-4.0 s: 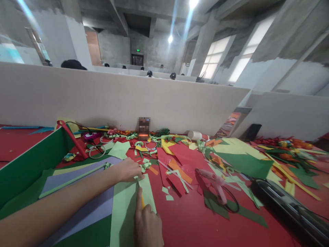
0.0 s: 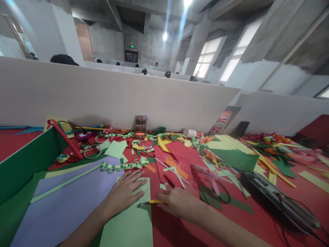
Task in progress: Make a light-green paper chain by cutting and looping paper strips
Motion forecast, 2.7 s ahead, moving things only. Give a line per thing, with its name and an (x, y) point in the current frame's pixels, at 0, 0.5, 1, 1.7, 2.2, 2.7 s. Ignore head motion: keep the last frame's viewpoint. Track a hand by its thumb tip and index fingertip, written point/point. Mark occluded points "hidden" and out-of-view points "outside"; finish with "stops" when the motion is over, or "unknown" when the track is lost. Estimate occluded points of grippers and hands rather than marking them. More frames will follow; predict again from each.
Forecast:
yellow utility knife: (157, 202) (160, 201) (164, 201) (192, 203) (202, 206) (202, 206)
large light-green paper sheet: (130, 215) (129, 216) (130, 216) (131, 214) (144, 209) (141, 209)
small light-green paper piece: hidden hidden hidden hidden (152, 178) (145, 176)
left hand: (142, 192)/(148, 181) (143, 192)/(148, 181) (142, 192)/(148, 181) (141, 192)/(144, 185) (147, 192)/(146, 166) (144, 175)/(145, 176)
right hand: (161, 204)/(162, 203) (165, 200)/(166, 201) (169, 202)/(169, 200) (193, 204)/(186, 195) (151, 170)/(152, 172) (147, 173)/(146, 175)

